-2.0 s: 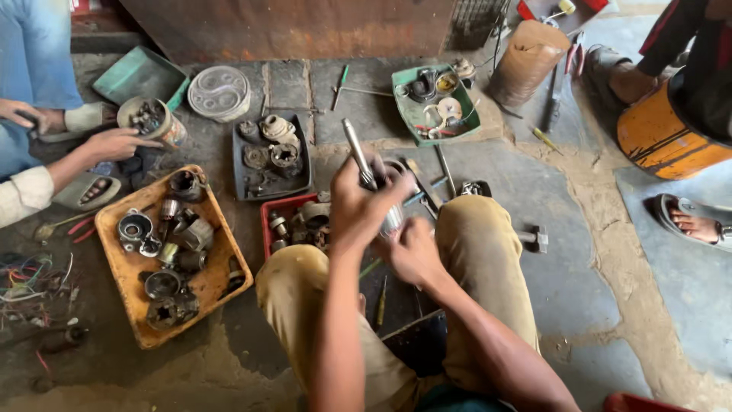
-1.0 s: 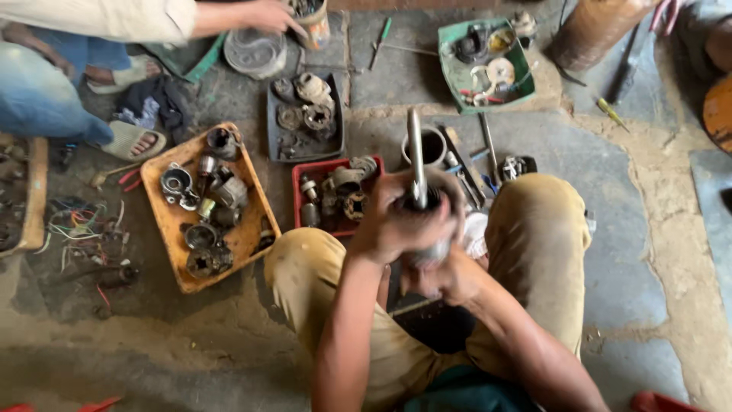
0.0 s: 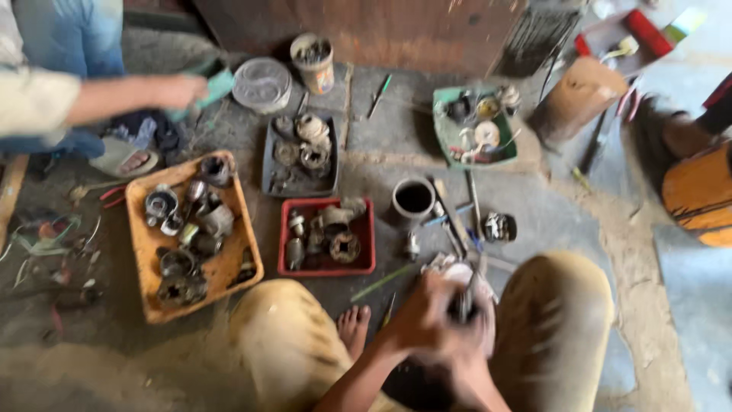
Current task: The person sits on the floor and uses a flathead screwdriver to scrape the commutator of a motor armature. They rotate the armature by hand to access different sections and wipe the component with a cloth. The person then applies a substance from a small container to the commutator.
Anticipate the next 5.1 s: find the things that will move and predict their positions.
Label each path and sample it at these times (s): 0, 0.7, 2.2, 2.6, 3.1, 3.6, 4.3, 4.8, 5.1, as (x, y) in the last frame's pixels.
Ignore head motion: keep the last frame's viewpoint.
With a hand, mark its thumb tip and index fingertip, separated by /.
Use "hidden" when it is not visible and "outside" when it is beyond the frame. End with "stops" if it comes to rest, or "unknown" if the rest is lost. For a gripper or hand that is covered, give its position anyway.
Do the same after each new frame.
motor armature with steel shaft and copper windings: (464, 307) (458, 368) (465, 337) (474, 376) (470, 358) (453, 330) (435, 270) (369, 250) (370, 260)
left hand: (491, 322)/(484, 299) (459, 289)/(439, 293) (486, 360)/(482, 335) (455, 400)/(454, 376) (458, 398)/(457, 375) (455, 365)/(449, 347) (460, 273)/(454, 271) (376, 215)/(374, 220) (344, 220)/(357, 226)
right hand: (437, 333)/(449, 311) (412, 346)/(423, 324) unknown

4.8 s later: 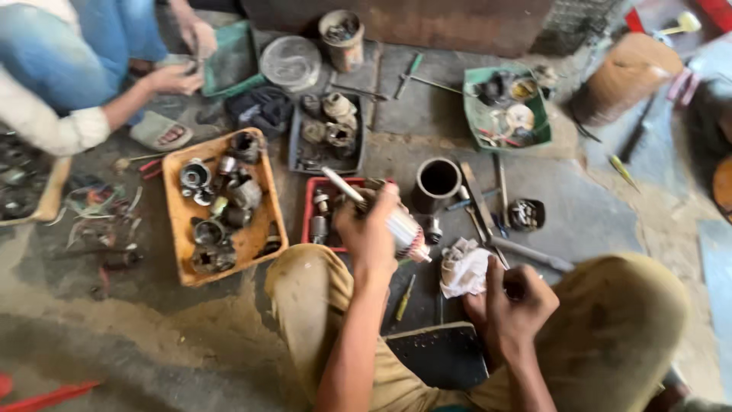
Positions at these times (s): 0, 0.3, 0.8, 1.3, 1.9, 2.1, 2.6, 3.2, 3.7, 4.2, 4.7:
motor armature with steel shaft and copper windings: (395, 224) (395, 234) (406, 287) (416, 275) (411, 239) (419, 239) (418, 240) (438, 247) (513, 187) (559, 244) (549, 269)
reddish strip of sandpaper: hidden hidden (469, 261) (457, 215) stops
left hand: (403, 190)/(401, 195) (371, 193)/(383, 200) (354, 258)/(380, 258) (368, 246)/(387, 245) (370, 206)/(385, 208) (381, 204)/(395, 209) (380, 204)/(393, 209) (435, 210)/(437, 210) (606, 327)/(528, 200) outside (698, 329)/(623, 227)
right hand: (484, 260)/(492, 271) (437, 273)/(445, 256) (446, 270)/(471, 241) (467, 300)/(450, 291) (434, 270)/(443, 250) (447, 262)/(439, 264) (447, 268)/(431, 278) (438, 295)/(447, 224) (474, 273)/(465, 252) (571, 274)/(527, 237) (596, 248)/(532, 247)

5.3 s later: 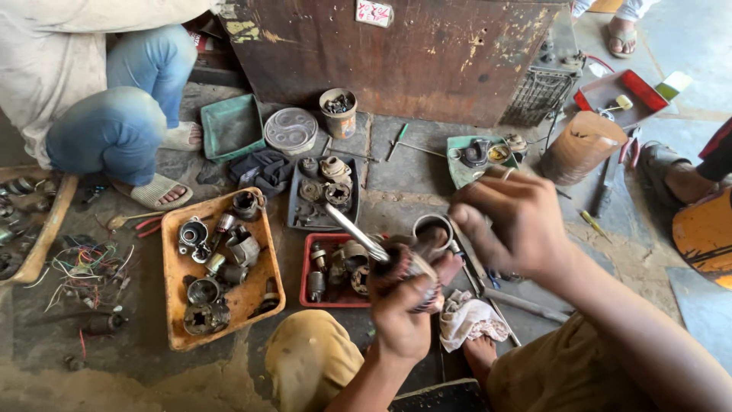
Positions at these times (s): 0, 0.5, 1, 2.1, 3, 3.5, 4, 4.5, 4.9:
motor armature with steel shaft and copper windings: (400, 271) (349, 256) (301, 261) (241, 309) (247, 314) (255, 316) (237, 319) (223, 326) (226, 324)
small round tin of pale grease: hidden hidden hidden (207, 60) (333, 161) (385, 262) (357, 307) (335, 332) (336, 334)
left hand: (420, 281)/(419, 245) (337, 242)/(350, 225) (276, 247)/(291, 234) (211, 305)/(236, 281) (222, 305)/(249, 281) (228, 310)/(248, 285) (207, 313)/(238, 288) (194, 318)/(228, 294) (194, 319)/(229, 296)
right hand: (454, 215)/(460, 214) (429, 185)/(434, 185) (392, 202)/(396, 199) (286, 145)/(293, 152) (347, 153)/(332, 150) (404, 255)/(390, 254) (375, 284)/(357, 284) (343, 306)/(343, 306) (349, 316)/(354, 306)

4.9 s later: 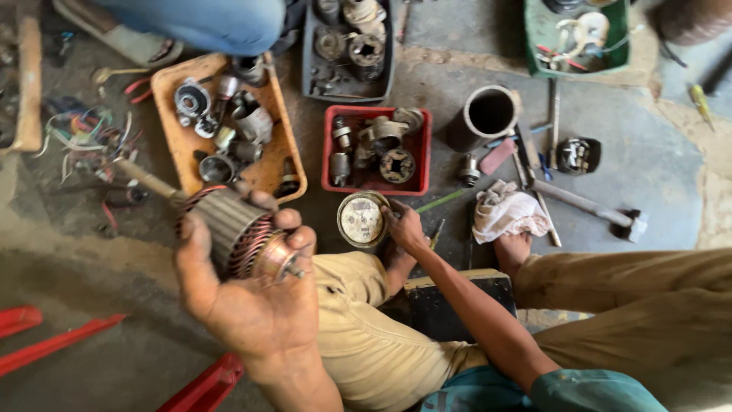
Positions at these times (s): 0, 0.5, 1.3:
motor armature with steel shaft and copper windings: (229, 231) (266, 213) (257, 230)
small round tin of pale grease: (363, 220) (441, 195) (454, 174)
left hand: (185, 227)/(228, 194) (222, 200)/(269, 171) (212, 222)/(264, 192)
right hand: (376, 198)/(382, 187) (461, 189)/(460, 188) (471, 178)/(466, 176)

